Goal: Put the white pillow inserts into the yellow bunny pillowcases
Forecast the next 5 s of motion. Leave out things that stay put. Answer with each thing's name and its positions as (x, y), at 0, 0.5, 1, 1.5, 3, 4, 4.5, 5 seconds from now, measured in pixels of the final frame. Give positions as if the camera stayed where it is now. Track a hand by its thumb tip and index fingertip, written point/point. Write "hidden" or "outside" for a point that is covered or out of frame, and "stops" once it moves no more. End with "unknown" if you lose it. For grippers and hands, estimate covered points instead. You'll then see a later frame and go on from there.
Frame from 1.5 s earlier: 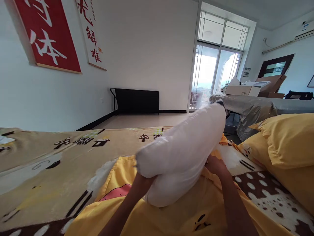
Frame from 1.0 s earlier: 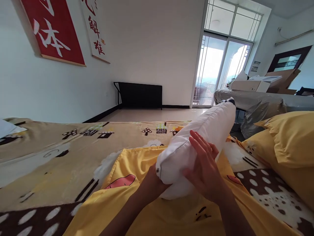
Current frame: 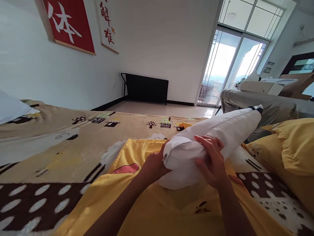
white pillow insert: (211, 139) (200, 140) (198, 136) (194, 135) (199, 163) (202, 157) (200, 156) (199, 148)
yellow bunny pillowcase: (169, 200) (164, 203) (160, 215) (156, 210) (151, 217) (155, 213) (155, 217) (160, 211)
left hand: (172, 165)/(169, 163) (151, 155)/(156, 154) (149, 157)/(152, 159) (148, 155)/(154, 152) (150, 174)/(149, 170) (156, 161)/(157, 157) (156, 158)/(160, 154) (154, 157)/(156, 155)
right hand: (196, 158)/(195, 138) (168, 167)/(170, 158) (177, 168)/(168, 163) (171, 160)/(171, 163) (164, 157)/(164, 156) (167, 154)/(159, 154) (162, 171)/(159, 147) (167, 154)/(163, 132)

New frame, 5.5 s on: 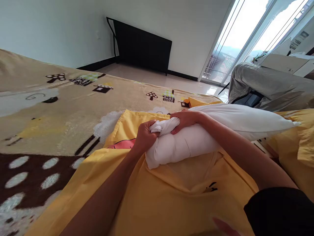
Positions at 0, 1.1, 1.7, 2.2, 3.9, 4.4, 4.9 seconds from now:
white pillow insert: (213, 130) (214, 137) (203, 121) hidden (281, 126) (271, 141) (237, 143)
yellow bunny pillowcase: (169, 190) (169, 192) (171, 194) (170, 180) hidden (164, 182) (155, 188)
left hand: (159, 133)/(158, 132) (159, 126)/(155, 125) (151, 121)/(154, 124) (210, 216)/(204, 176) unknown
right hand: (173, 134)/(171, 124) (171, 132)/(179, 134) unknown

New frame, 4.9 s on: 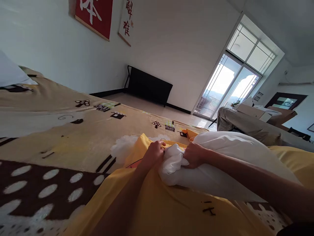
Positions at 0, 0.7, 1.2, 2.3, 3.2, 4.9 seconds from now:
white pillow insert: (228, 164) (232, 170) (236, 172) (256, 180) (236, 189) hidden
yellow bunny pillowcase: (169, 203) (175, 201) (186, 205) (192, 198) (154, 189) (170, 156)
left hand: (162, 148)/(166, 146) (171, 140)/(169, 141) (173, 145)/(174, 142) (189, 133)/(186, 132) (169, 155)/(166, 157) (199, 136)/(198, 134)
right hand: (182, 166)/(188, 160) (177, 173)/(181, 167) (179, 162)/(182, 158) (185, 161)/(184, 156) (182, 158)/(175, 144) unknown

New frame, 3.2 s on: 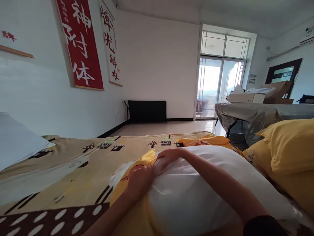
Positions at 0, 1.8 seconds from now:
yellow bunny pillowcase: (135, 206) (136, 173)
left hand: (147, 172)/(149, 174) (167, 147)/(170, 144)

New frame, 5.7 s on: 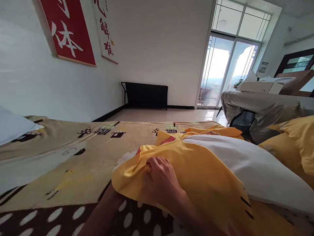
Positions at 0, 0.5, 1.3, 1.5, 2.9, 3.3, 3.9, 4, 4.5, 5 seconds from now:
yellow bunny pillowcase: (194, 176) (200, 177) (201, 181) (203, 180) (206, 181) (207, 180) (208, 180) stops
left hand: (131, 159)/(135, 157) (136, 163)/(138, 158) (143, 176)/(142, 171) unknown
right hand: (147, 173)/(146, 171) (145, 180)/(151, 182) (149, 173)/(153, 177) (153, 167)/(156, 169) (152, 166)/(154, 171) (149, 171)/(149, 175) (150, 167)/(151, 169) (150, 167)/(150, 169) (150, 166)/(153, 168) (152, 162)/(154, 167)

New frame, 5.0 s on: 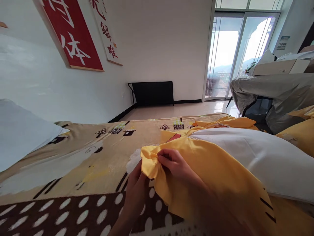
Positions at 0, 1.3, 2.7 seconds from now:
white pillow insert: (253, 161) (253, 161) (247, 170)
yellow bunny pillowcase: (213, 176) (213, 177) (172, 178)
left hand: (152, 164)/(152, 162) (149, 167)/(152, 165) (126, 160)/(129, 154)
right hand: (154, 157)/(158, 162) (153, 160)/(157, 163) (172, 151)/(171, 143)

